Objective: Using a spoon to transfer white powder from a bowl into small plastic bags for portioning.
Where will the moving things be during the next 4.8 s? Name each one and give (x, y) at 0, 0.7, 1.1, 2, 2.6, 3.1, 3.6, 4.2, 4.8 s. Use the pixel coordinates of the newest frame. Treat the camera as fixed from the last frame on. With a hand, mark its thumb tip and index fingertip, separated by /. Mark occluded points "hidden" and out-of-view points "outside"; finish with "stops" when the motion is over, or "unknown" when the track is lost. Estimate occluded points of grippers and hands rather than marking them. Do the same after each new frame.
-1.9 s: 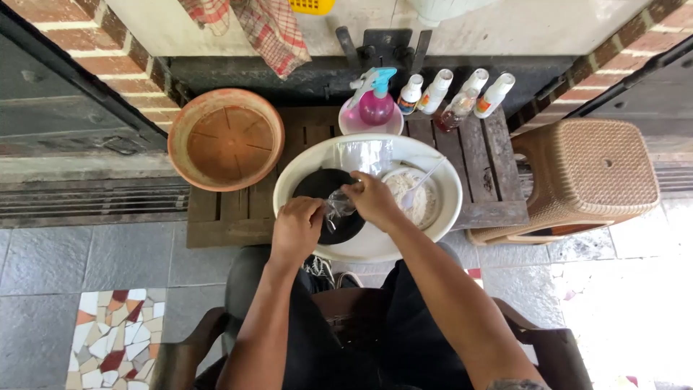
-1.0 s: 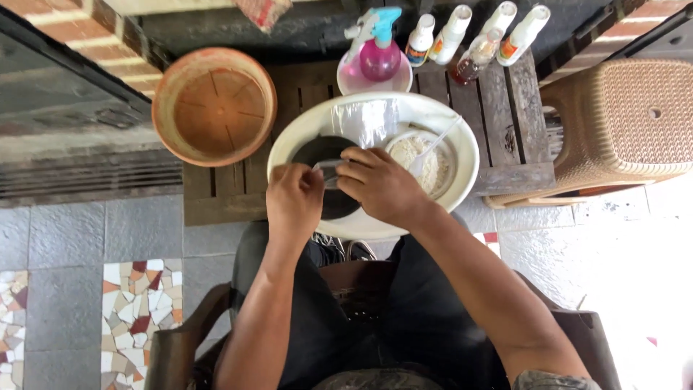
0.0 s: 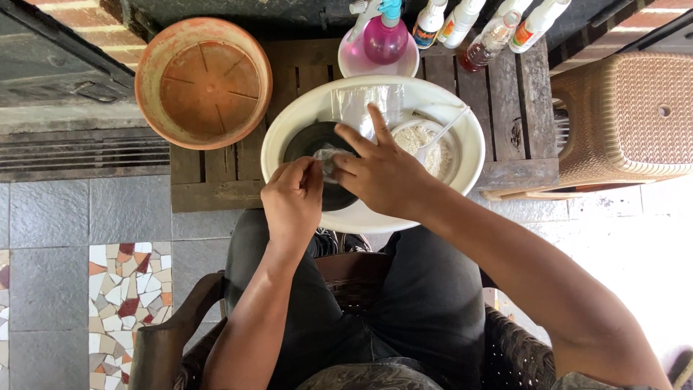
small clear plastic bag: (328, 163) (331, 150) (333, 159) (335, 153) (350, 163) (369, 159) (381, 148) (380, 148) (368, 139)
white plastic spoon: (441, 134) (434, 141) (435, 143) (437, 148) (436, 148) (441, 144) (444, 144) (457, 137) (474, 134)
left hand: (314, 161)/(312, 158) (309, 144)/(309, 147) (309, 149)/(310, 157) (312, 150)/(313, 148) (339, 165)/(350, 159) (364, 158)/(365, 156) (372, 152)/(378, 141) (379, 157)/(380, 138) (410, 166)/(411, 139)
right hand: (341, 174)/(340, 173) (456, 122)/(446, 124) (452, 125)/(451, 132) (455, 128)/(456, 138) (443, 141)/(456, 143) (446, 137)/(458, 143) (451, 137)/(458, 141) (470, 132)/(473, 131) (488, 126)/(488, 127)

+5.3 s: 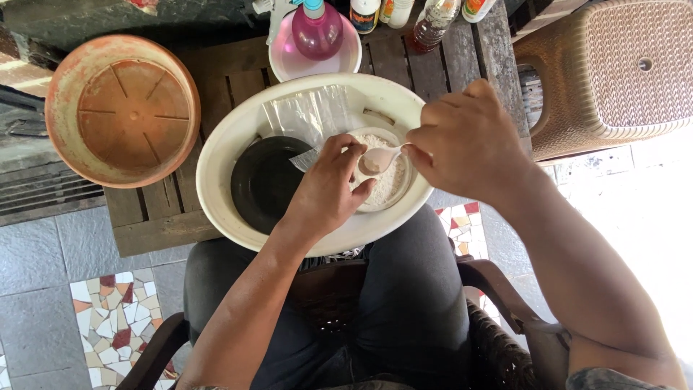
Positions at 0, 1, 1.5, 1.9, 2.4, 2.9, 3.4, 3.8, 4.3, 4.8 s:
small clear plastic bag: (309, 160) (314, 164) (319, 168) (320, 170) (312, 178) (307, 174) (289, 173) (276, 170) (281, 173) (284, 178)
white plastic spoon: (398, 151) (325, 163) (359, 167) (351, 181) (352, 184) (377, 187) (316, 154) (306, 153) (313, 156) (330, 151)
left hand: (371, 182)/(365, 149) (334, 169)/(329, 136) (312, 183)/(320, 143) (308, 175)/(318, 147) (296, 168)/(301, 156) (291, 165)/(296, 154) (270, 164)/(276, 155) (267, 173)/(238, 182) (274, 176)/(275, 172) (265, 171)/(265, 188)
right hand: (410, 140)/(417, 144) (339, 163)/(342, 172) (374, 161)/(359, 164) (369, 178)/(358, 177) (374, 186)/(364, 183) (412, 200)/(399, 188) (293, 173)/(302, 142) (298, 158)/(304, 158) (301, 164)/(302, 160) (302, 161)/(297, 158)

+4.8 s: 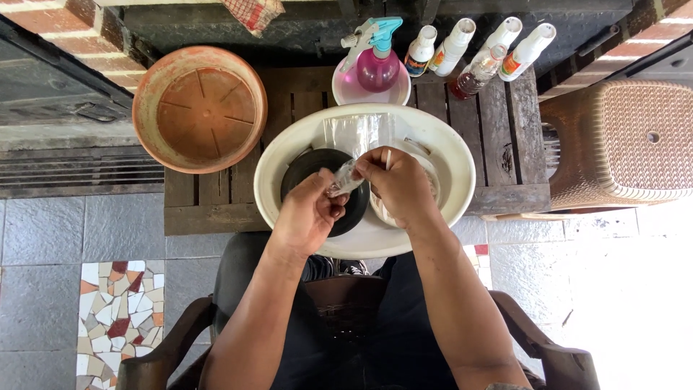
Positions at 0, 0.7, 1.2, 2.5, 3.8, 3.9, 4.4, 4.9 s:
small clear plastic bag: (344, 180) (334, 182) (329, 175) (327, 174) (336, 181) (335, 187) (338, 183) (339, 183)
white plastic spoon: (388, 163) (357, 181) (362, 175) (381, 179) (393, 179) (397, 180) (395, 184) (393, 190)
left hand: (330, 171)/(328, 186) (320, 187)/(316, 187) (349, 194)/(346, 177) (339, 184)/(338, 182) (341, 166)/(319, 182) (338, 180)/(334, 183) (332, 174)/(333, 176) (331, 176)/(331, 174)
right hand: (363, 167)/(358, 165) (348, 181)/(338, 175) (350, 182)/(347, 176) (358, 164)/(348, 162) (341, 184)/(343, 188) (343, 185)/(345, 192) (344, 197)/(347, 195) (348, 203)/(342, 189)

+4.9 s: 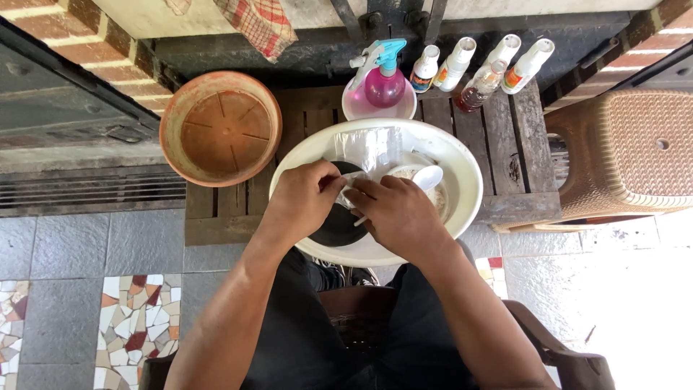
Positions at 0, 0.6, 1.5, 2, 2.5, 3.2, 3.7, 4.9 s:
small clear plastic bag: (349, 190) (354, 192) (351, 185) (353, 188) (353, 190) (352, 191) (353, 191) (362, 196)
white plastic spoon: (400, 195) (404, 204) (447, 185) (440, 187) (439, 189) (443, 187) (441, 187) (453, 185)
left hand: (341, 183)/(341, 181) (346, 185)/(342, 186) (340, 180)/(338, 182) (342, 183)/(340, 183) (343, 183)/(341, 184) (342, 186)/(339, 185) (344, 185)/(343, 187) (353, 189)/(350, 199)
right hand: (358, 208)/(352, 195) (361, 219)/(352, 207) (457, 178)/(453, 180) (443, 182)/(440, 184) (442, 183)/(440, 183) (448, 181)/(446, 180) (447, 181)/(442, 179) (461, 177)/(456, 176)

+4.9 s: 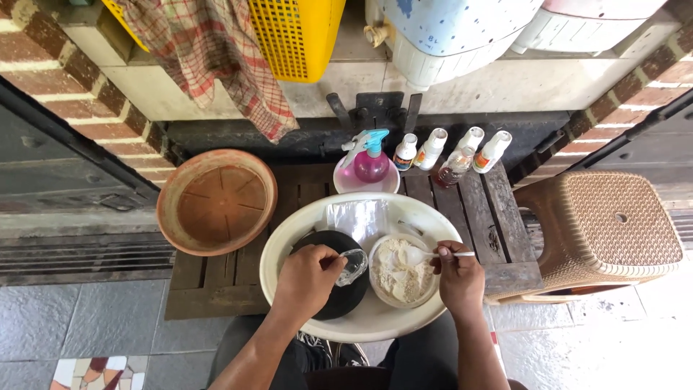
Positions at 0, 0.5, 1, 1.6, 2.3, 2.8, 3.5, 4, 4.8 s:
white plastic spoon: (436, 256) (439, 255) (434, 256) (436, 254) (404, 257) (394, 264) (426, 253) (419, 256) (428, 253)
right hand: (443, 248)/(438, 247) (449, 248)/(444, 246) (442, 246)/(436, 248) (447, 245)/(439, 245) (409, 252)/(402, 253) (401, 262)/(392, 256) (431, 246)/(427, 245) (424, 252)/(419, 247) (433, 248)/(429, 244)

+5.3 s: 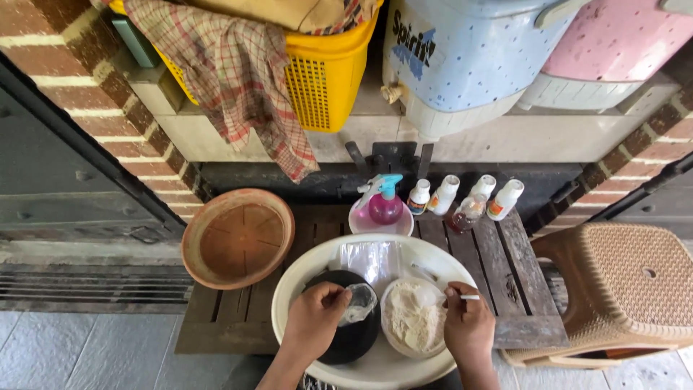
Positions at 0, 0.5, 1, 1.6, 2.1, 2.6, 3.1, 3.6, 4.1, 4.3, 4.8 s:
small clear plastic bag: (358, 303) (360, 304) (361, 305) (360, 306) (359, 307) (364, 305) (365, 307) (365, 307) (371, 310) (370, 307) (362, 307)
white plastic spoon: (446, 298) (450, 296) (446, 297) (445, 299) (448, 298) (456, 298) (453, 299) (459, 299) (434, 302) (411, 303) (408, 305)
left hand: (348, 293)/(348, 305) (350, 293)/(351, 305) (348, 295)/(352, 304) (350, 295)/(351, 306) (350, 296)/(352, 306) (355, 296)/(355, 306) (358, 299)/(354, 302) (357, 300)/(354, 304) (366, 299)/(364, 306) (363, 295)/(363, 298) (356, 294)/(354, 295)
right hand: (452, 293)/(450, 288) (455, 291)/(453, 287) (449, 292)/(448, 288) (450, 291)/(448, 289) (456, 290)/(450, 290) (472, 290)/(460, 297) (462, 291)/(458, 290) (475, 291)/(467, 291) (452, 289)/(442, 289) (418, 294)/(418, 290) (418, 301)/(409, 299)

